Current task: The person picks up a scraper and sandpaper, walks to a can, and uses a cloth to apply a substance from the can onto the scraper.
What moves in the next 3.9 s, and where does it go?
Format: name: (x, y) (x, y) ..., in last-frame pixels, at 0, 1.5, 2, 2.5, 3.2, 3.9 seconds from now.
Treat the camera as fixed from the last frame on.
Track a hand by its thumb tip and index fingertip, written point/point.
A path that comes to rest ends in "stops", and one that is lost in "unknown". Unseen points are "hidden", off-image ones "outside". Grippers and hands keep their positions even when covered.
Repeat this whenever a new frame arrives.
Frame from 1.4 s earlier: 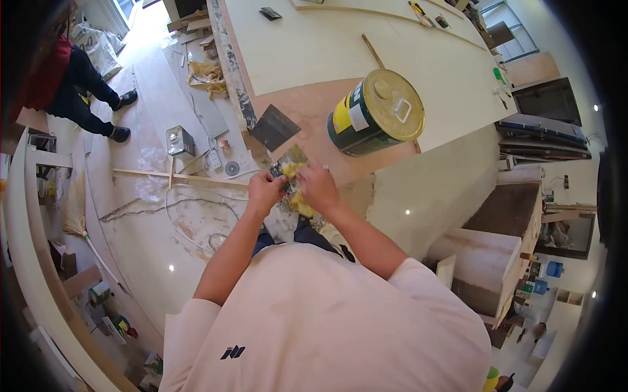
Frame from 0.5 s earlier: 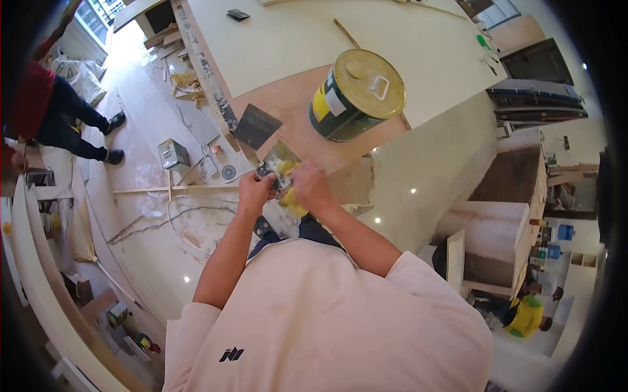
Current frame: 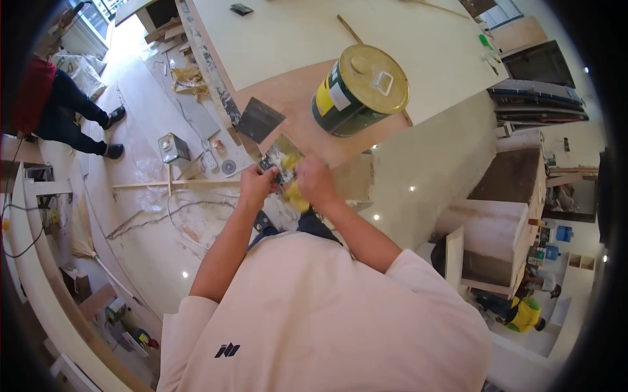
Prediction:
yellow cloth: (293, 186) (293, 179) (287, 166) (286, 181) (311, 179) (312, 184)
stained metal scraper: (280, 160) (278, 157) (273, 161) (276, 155) (282, 161) (290, 169)
left hand: (275, 167)/(267, 175) (276, 168)/(267, 177) (276, 168)/(267, 175) (275, 168)/(266, 176) (275, 167)/(267, 175) (273, 183)/(276, 177)
right hand: (302, 168)/(304, 172) (301, 165)/(302, 168) (290, 152)/(291, 154) (289, 158)/(289, 160) (317, 160)/(316, 158) (317, 159)/(317, 152)

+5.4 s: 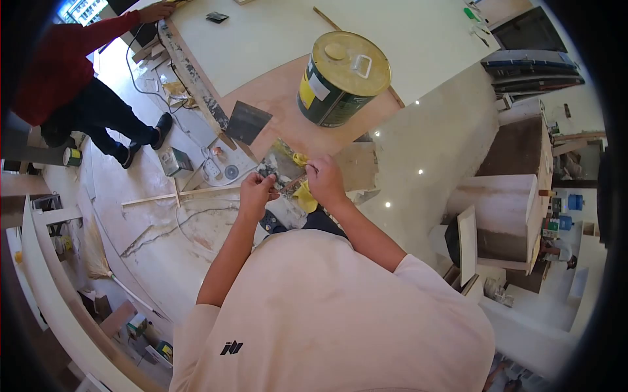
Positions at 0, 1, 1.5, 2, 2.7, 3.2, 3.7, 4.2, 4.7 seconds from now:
yellow cloth: (304, 189) (274, 160) (299, 188) (307, 187) (273, 167) (279, 165) (283, 165) (332, 174) (278, 158)
stained metal scraper: (281, 165) (266, 168) (277, 162) (276, 163) (264, 165) (266, 164) (269, 165) (277, 164) (261, 168)
right hand: (307, 168)/(307, 166) (275, 150)/(276, 150) (302, 177)/(299, 175) (309, 178)/(303, 174) (271, 150)/(271, 149) (275, 144)/(274, 142) (279, 147)/(277, 145) (324, 161)/(318, 156) (277, 145)/(276, 145)

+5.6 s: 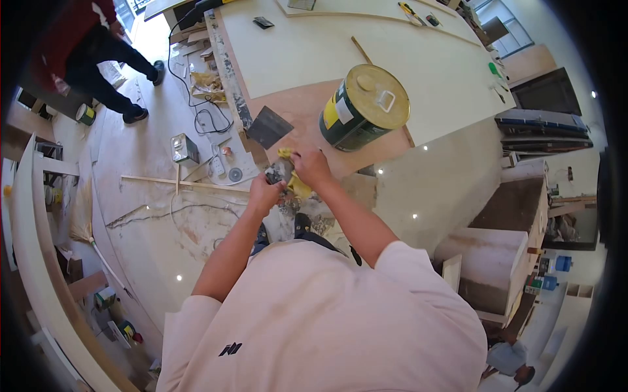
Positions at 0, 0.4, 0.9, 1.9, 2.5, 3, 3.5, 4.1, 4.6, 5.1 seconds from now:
yellow cloth: (295, 176) (289, 160) (326, 180) (317, 171) (323, 175) (332, 112) (305, 133) (266, 171) (270, 176) (286, 175)
stained metal scraper: (280, 171) (277, 175) (296, 178) stops
large green and yellow can with gold lid: (364, 108) (364, 108) (364, 108) (364, 108) (364, 108) (364, 108) (336, 102) (303, 121) (310, 127) (321, 129)
left hand: (286, 181)/(278, 182) (285, 183)/(278, 181) (300, 181)/(297, 181) (300, 155)/(305, 147) (324, 165)/(324, 156) (328, 96)/(324, 92) (295, 103)/(301, 108) (252, 152)/(259, 148) (257, 155)/(265, 155) (273, 153)/(283, 152)
right hand: (295, 156)/(296, 155) (294, 142)/(296, 141) (327, 165)/(315, 164) (329, 151)/(322, 150) (334, 160)/(324, 159) (409, 121)/(410, 102) (372, 109)/(382, 80) (295, 128)/(300, 94) (335, 93)/(342, 96) (345, 92)/(359, 91)

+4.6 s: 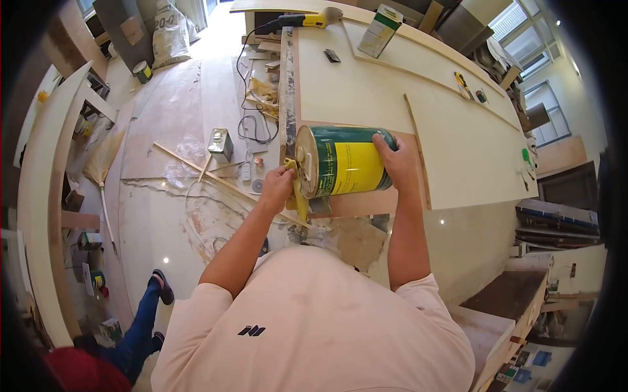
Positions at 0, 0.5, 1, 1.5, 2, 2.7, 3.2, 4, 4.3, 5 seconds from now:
yellow cloth: (296, 191) (311, 196) (340, 169) (349, 170) (334, 197) (320, 186) (314, 183) (316, 188) (321, 195) (338, 208)
stained metal scraper: (318, 205) (318, 205) (318, 205) (318, 205) (313, 201) (306, 197) (306, 191) (308, 191) (310, 193) (313, 196)
large green and yellow can with gold lid: (345, 161) (355, 164) (381, 152) (403, 154) stops
left hand: (292, 169)/(299, 171) (307, 172)/(315, 174) (338, 147)/(346, 147) (342, 151)/(350, 148) (326, 185)/(334, 180) (306, 199)/(298, 204) stops
right hand: (376, 137)/(381, 142) (385, 137)/(397, 141) (421, 154)/(410, 153) (426, 165)/(416, 159) (362, 201)/(358, 198) (323, 199)/(327, 188) (314, 191)/(319, 181) (316, 189)/(318, 191) (320, 200)/(322, 202) (337, 209)/(338, 209)

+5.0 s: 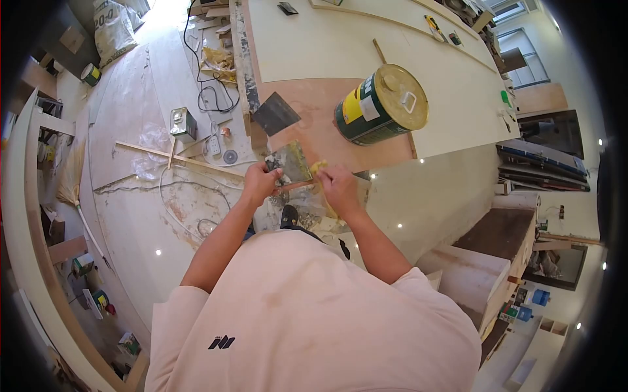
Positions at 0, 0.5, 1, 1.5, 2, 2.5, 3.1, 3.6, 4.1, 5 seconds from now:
yellow cloth: (319, 173) (315, 172) (302, 156) (293, 152) (299, 158) (324, 177) (301, 177) (310, 184) (348, 191) (295, 162)
left hand: (280, 169)/(274, 177) (281, 169)/(273, 176) (281, 170)/(276, 176) (282, 168)/(276, 173) (283, 169)/(276, 176) (278, 167)/(275, 172) (280, 166)/(273, 174) (280, 166)/(275, 173) (275, 175)/(285, 167) (284, 169)/(280, 175)
right hand: (318, 176)/(319, 174) (314, 180)/(315, 179) (307, 164)/(308, 165) (296, 157)/(299, 158) (298, 134)/(301, 135) (323, 147)/(323, 145) (306, 179)/(304, 178) (314, 185)/(312, 181) (346, 164)/(345, 160) (297, 165)/(298, 166)

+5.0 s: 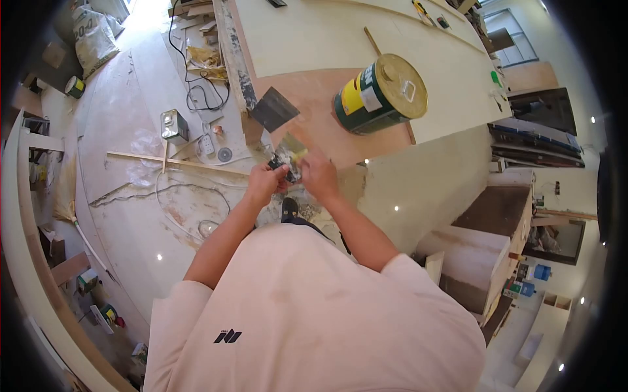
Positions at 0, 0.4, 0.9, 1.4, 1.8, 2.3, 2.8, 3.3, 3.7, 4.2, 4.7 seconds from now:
yellow cloth: (299, 157) (299, 143) (299, 164) (303, 152) (296, 166) (298, 151) (296, 162) (296, 159) (297, 160) (298, 151) (285, 156)
right hand: (302, 160)/(302, 161) (301, 152)/(302, 154) (299, 160)/(302, 161) (303, 158)/(307, 161) (299, 162)/(301, 164) (300, 157)/(303, 159) (302, 158)/(304, 160) (300, 158)/(303, 160) (298, 161)/(301, 162) (302, 154)/(304, 155) (283, 156)/(285, 152)

